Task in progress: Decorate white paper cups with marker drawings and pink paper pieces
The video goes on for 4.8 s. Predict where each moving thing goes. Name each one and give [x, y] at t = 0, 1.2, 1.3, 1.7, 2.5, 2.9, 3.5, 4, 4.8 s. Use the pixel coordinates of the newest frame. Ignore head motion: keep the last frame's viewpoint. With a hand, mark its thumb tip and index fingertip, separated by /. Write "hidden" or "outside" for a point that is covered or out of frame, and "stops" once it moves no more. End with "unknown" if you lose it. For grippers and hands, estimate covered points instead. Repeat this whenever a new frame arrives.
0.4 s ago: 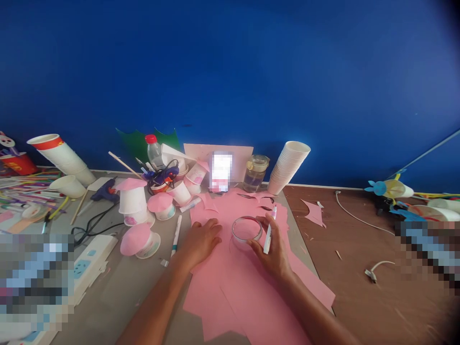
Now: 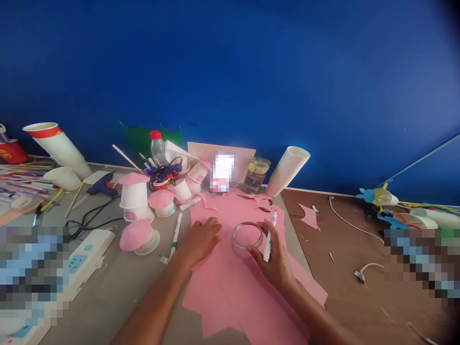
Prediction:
clear round plastic ring: [247, 239] [241, 248] stops
white marker pen: [270, 237] [253, 246] [253, 245] [252, 245] [252, 244] [255, 244] [259, 245] [251, 247] [250, 246]
left hand: [216, 236]/[221, 232] [218, 236]/[221, 231] [218, 236]/[221, 232] [218, 236]/[221, 232] [218, 237]/[221, 232] [218, 237]/[220, 233] [217, 237]/[220, 233] [219, 237]/[220, 233] [225, 238]/[232, 234]
right hand: [250, 244]/[263, 222] [240, 256]/[245, 232] [240, 255]/[245, 232] [238, 255]/[243, 231] [240, 255]/[244, 231] [240, 256]/[249, 230] [245, 256]/[251, 230] [242, 257]/[242, 233] [240, 256]/[241, 231]

